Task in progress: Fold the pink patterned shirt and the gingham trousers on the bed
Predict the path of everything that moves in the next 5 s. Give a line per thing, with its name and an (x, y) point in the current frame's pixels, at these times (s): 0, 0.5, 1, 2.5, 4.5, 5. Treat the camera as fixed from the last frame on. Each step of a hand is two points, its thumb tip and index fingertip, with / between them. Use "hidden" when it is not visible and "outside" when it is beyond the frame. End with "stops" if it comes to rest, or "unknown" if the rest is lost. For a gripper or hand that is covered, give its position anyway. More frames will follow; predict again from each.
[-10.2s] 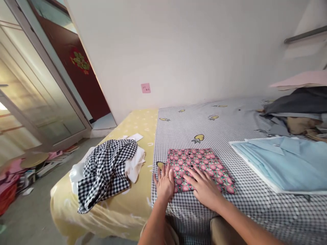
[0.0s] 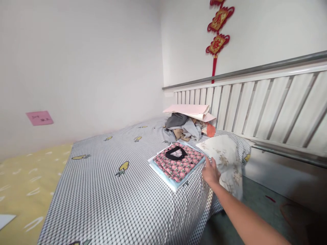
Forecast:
black and white gingham trousers: hidden hidden hidden outside outside (76, 234)
right hand: (205, 168)/(205, 156) (167, 191)/(163, 184) (122, 233)/(123, 215) (121, 230)/(122, 215) (143, 236)/(142, 239) (125, 173)/(116, 177)

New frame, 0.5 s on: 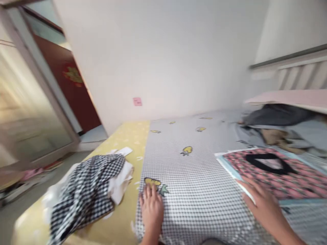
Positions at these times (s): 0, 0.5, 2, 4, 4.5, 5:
black and white gingham trousers: (87, 191) (87, 191) outside outside (176, 172) (166, 195)
left hand: (154, 195)/(153, 185) (159, 197)/(156, 187) outside unknown
right hand: (243, 191)/(235, 181) (186, 193)/(185, 182) (186, 190)/(185, 181) (225, 209)/(220, 211) (214, 150)/(206, 150) (193, 218)/(195, 216)

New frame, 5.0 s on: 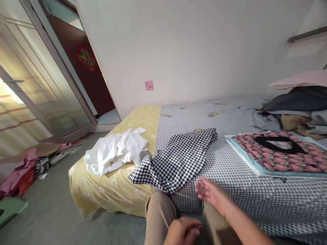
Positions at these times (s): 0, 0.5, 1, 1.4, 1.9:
black and white gingham trousers: (176, 161) (185, 163) (207, 177) (207, 182) (210, 178)
left hand: (202, 230)/(204, 224) (163, 197)/(167, 191) (180, 199)/(177, 191) (184, 201)/(188, 199) (173, 195)/(185, 201)
right hand: (199, 177)/(199, 177) (194, 167)/(191, 167) (247, 183)/(247, 181) (223, 218)/(222, 206) unknown

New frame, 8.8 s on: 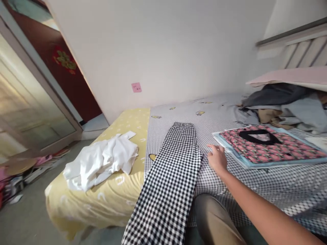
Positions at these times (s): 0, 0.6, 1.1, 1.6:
black and white gingham trousers: (172, 174) (173, 187) (171, 181) (176, 173)
right hand: (210, 152)/(205, 146) (189, 162)/(187, 156) outside (172, 226)/(170, 217)

